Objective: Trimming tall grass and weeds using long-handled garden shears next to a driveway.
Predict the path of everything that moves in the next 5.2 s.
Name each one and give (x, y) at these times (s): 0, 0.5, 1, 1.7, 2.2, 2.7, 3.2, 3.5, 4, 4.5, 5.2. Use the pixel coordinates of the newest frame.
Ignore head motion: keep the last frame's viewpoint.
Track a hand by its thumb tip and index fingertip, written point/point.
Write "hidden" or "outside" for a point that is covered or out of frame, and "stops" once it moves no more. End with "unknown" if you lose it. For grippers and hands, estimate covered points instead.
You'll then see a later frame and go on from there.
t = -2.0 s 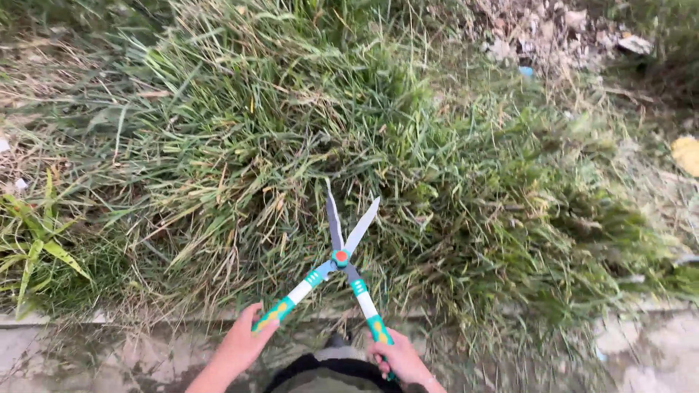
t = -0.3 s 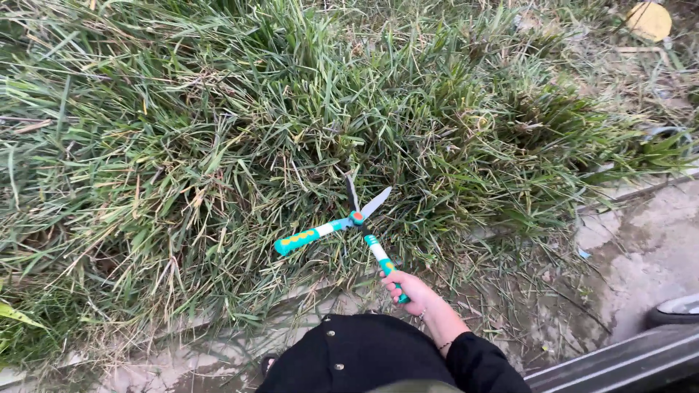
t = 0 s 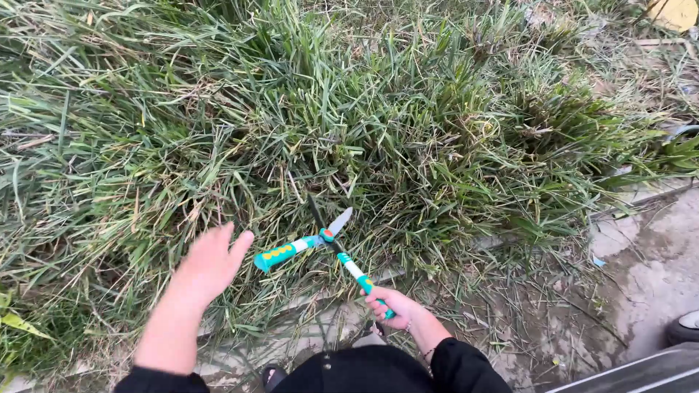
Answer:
green and white garden shears: (328, 235) (322, 190) (318, 178) (342, 177) (342, 196) (358, 186) (363, 195) (359, 194) (355, 184) (358, 186) (336, 157)
left hand: (252, 234)/(234, 223) (280, 193)/(279, 193) (288, 163)/(286, 164) (299, 192)/(296, 191) (299, 196)/(296, 218) (312, 198)/(313, 217) (321, 200)/(320, 222) (324, 196)/(323, 219) (301, 197)/(303, 219) (318, 218)/(324, 237) (313, 182)/(318, 199)
right hand: (366, 301)/(364, 294) (344, 253)/(349, 248) (326, 244)/(328, 242) (349, 231)/(350, 207) (365, 242)/(366, 258) (381, 225)/(379, 241) (383, 241)/(381, 258) (380, 244)/(378, 262) (393, 211)/(398, 230) (384, 224)/(386, 238) (355, 187)/(356, 204)

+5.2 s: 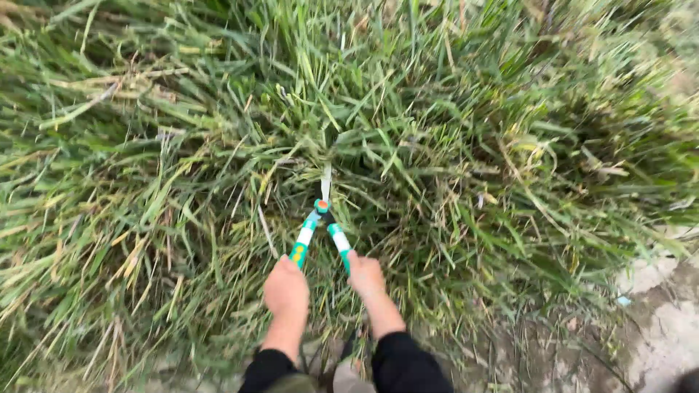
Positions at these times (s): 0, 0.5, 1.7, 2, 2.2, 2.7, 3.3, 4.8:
green and white garden shears: (322, 206) (342, 247) (338, 134) (350, 162) (354, 167) (356, 162) (357, 176) (436, 309)
left hand: (284, 259)/(294, 272) (246, 303)/(263, 310) (308, 169)/(321, 188) (271, 188)/(279, 197) (272, 181)/(274, 190) (284, 186)/(292, 203) (312, 212)/(317, 224) outside
right hand: (346, 252)/(347, 268) (409, 299)/(404, 314) (361, 180)/(358, 190) (410, 206)/(408, 208) (422, 201)/(418, 201) (408, 209)/(407, 212) (391, 222)/(395, 223) outside/(505, 385)

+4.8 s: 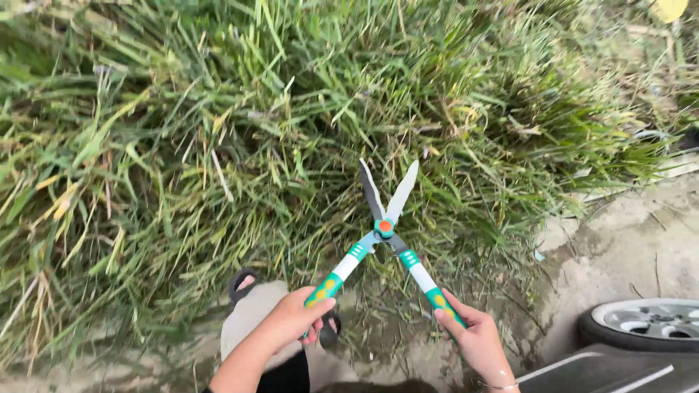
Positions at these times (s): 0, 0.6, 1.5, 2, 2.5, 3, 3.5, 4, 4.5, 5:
green and white garden shears: (384, 228) (295, 100) (304, 63) (301, 71) (307, 82) (327, 88) (333, 94) (339, 65) (333, 67) (323, 142)
left hand: (331, 301)/(327, 308) (242, 128)/(241, 151) (273, 85)/(277, 110) (278, 90)/(282, 115) (254, 98)/(255, 121) (279, 90)/(276, 110) (283, 113)/(283, 135) (281, 73)/(278, 94) (289, 95)/(290, 111) (247, 175)/(255, 191)
right hand: (438, 313)/(441, 292) (341, 151)/(345, 147) (324, 112)/(332, 113) (327, 114)/(333, 117) (343, 131)/(347, 132) (364, 130)/(364, 134) (368, 140)/(372, 141) (381, 106)/(382, 105) (361, 115)/(363, 113) (360, 217)/(365, 203)

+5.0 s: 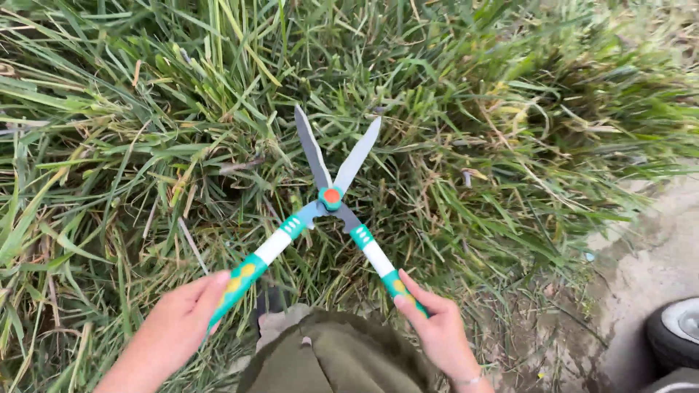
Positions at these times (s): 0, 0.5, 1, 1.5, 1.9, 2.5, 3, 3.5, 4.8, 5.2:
green and white garden shears: (331, 198) (383, 208) (386, 193) (383, 209) (373, 224) (367, 187) (343, 206) (347, 183) (359, 154) (374, 215)
left hand: (225, 278)/(241, 291) (305, 259)/(311, 288) (340, 268)/(333, 271) (300, 276)/(308, 281) (300, 290)/(303, 315) (315, 246)/(314, 252) (279, 268)/(285, 280) (302, 252)/(307, 264) (316, 216)/(322, 223) (343, 310)/(325, 332)
right hand: (398, 300)/(399, 272) (439, 295)/(437, 273) (419, 274)/(420, 260) (443, 288)/(436, 275) (436, 304)/(431, 285) (422, 241)/(424, 234) (394, 271)/(400, 260) (409, 220)/(406, 211) (403, 215)/(409, 207) (425, 317)/(424, 295)

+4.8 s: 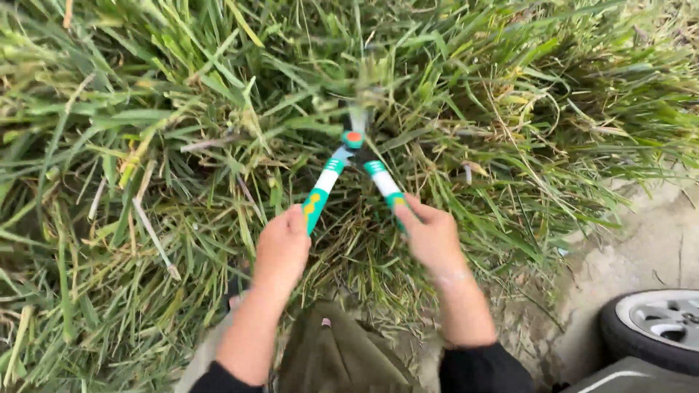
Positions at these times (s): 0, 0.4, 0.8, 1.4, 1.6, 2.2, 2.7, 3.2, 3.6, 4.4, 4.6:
green and white garden shears: (353, 140) (364, 212) (391, 205) (388, 189) (387, 179) (406, 194) (384, 187) (406, 196) (404, 172) (407, 193) (406, 170)
left hand: (298, 211)/(305, 216) (324, 322)/(302, 344) (345, 304)/(336, 313) (329, 269)/(311, 293) (344, 261)/(327, 281) (392, 282)/(370, 291) (356, 271)/(335, 295) (392, 334)/(362, 339) (398, 237)/(373, 258) (407, 222)/(388, 242) (413, 230)/(397, 248)
right hand: (396, 213)/(403, 202) (410, 322)/(409, 297) (433, 299)/(431, 274) (428, 284)/(422, 265) (426, 271)/(421, 252) (444, 290)/(436, 268) (417, 286)/(409, 262) (445, 314)/(437, 286) (426, 267)/(416, 246) (421, 292)/(412, 271) (419, 265)/(409, 247)

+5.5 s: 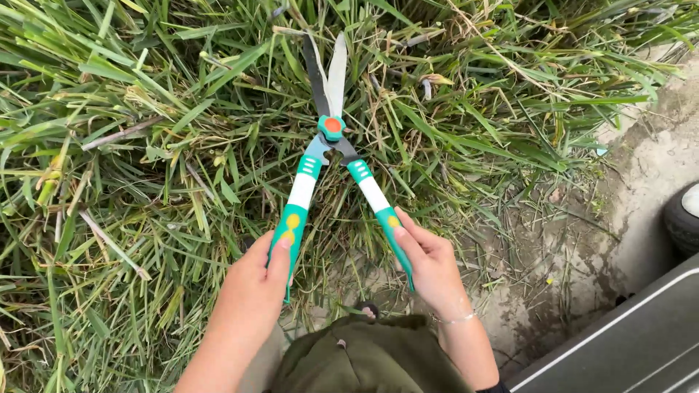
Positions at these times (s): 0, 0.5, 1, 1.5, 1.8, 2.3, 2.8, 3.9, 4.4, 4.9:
green and white garden shears: (331, 128) (349, 113) (344, 124) (366, 275) (412, 234) (417, 190) (411, 281) (332, 339) outside outside
left hand: (287, 240)/(300, 262) (298, 202)/(302, 233) (299, 217)/(291, 219) (254, 387)/(269, 370) (327, 323)/(318, 331) (393, 247)/(372, 272) outside unknown
right hand: (397, 232)/(394, 210) (407, 216)/(405, 201) (408, 218)/(417, 203) (448, 371)/(439, 342) (458, 321)/(444, 299) (399, 279)/(389, 281) (440, 375)/(426, 355) outside outside outside

